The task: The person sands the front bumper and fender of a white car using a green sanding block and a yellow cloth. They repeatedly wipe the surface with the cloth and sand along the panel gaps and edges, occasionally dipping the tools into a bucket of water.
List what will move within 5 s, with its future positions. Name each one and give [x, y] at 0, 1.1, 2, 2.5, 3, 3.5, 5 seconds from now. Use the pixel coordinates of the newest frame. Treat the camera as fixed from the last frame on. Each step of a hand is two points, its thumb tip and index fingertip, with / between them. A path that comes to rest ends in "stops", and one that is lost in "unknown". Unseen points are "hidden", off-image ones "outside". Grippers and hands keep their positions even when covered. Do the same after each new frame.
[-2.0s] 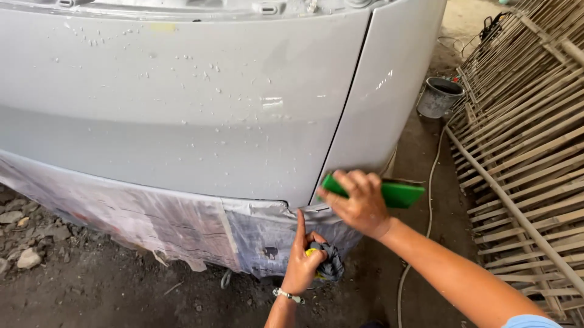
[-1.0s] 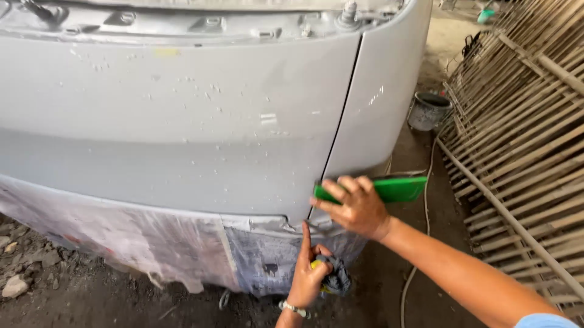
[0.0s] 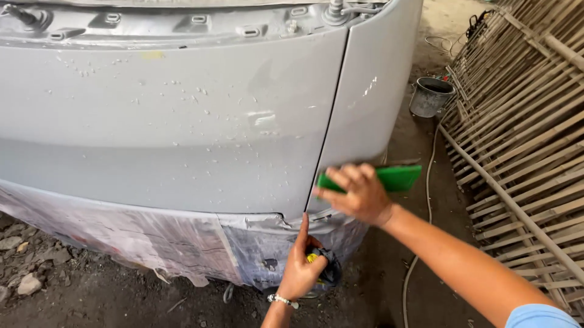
green sanding block: [370, 179] [391, 217] [374, 277] [378, 269] [360, 261] [328, 249] [322, 217]
yellow and dark gray cloth: [324, 266] hidden [283, 221] [279, 216] [289, 217] hidden hidden
left hand: [321, 259]/[302, 214] [305, 242]/[315, 214] [309, 214]/[324, 195] [308, 214]/[329, 195] [315, 217]/[333, 199] [306, 210]/[327, 195] [305, 207]/[336, 190]
right hand: [333, 197]/[316, 190] [390, 182]/[398, 159] [396, 236]/[368, 240] [395, 228]/[365, 225] [375, 235]/[355, 231] [350, 228]/[347, 220] [329, 208]/[351, 207]

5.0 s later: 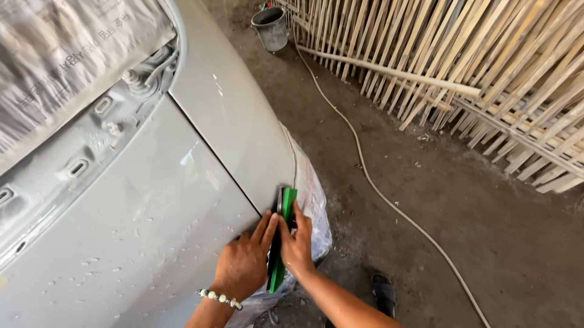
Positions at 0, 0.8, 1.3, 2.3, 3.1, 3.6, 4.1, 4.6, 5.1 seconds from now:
green sanding block: [281, 240] [275, 274] [293, 298] [328, 285] [285, 234] [287, 235] [299, 218] [299, 188] [301, 197]
left hand: [259, 258]/[269, 217] [265, 258]/[269, 211] [267, 262]/[274, 234] [276, 257]/[276, 224] [261, 262]/[271, 229] [268, 251]/[272, 209] [280, 203]/[284, 170] [280, 196]/[286, 167] [278, 194]/[284, 167]
right hand: [279, 226]/[294, 206] [273, 259]/[286, 237] [284, 293]/[300, 245] [294, 286]/[289, 221] [284, 211]/[291, 196] [288, 206]/[297, 190] [297, 196]/[303, 180] [297, 168]/[298, 157] [299, 176]/[299, 165]

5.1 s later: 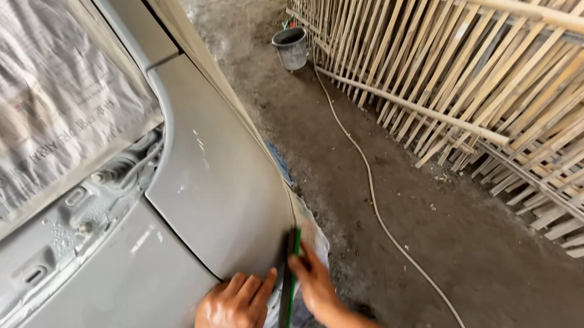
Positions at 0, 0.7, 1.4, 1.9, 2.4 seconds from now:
green sanding block: [290, 281] [293, 255] [290, 294] [285, 301] [300, 324]
left hand: [258, 297]/[268, 266] [280, 236]/[282, 221] [282, 231]/[279, 220] [274, 257]/[276, 241] [288, 258]/[292, 224]
right hand: [291, 257]/[294, 238] [294, 225]/[289, 217] [293, 263]/[295, 246] [290, 277]/[294, 252] [317, 288]/[308, 275]

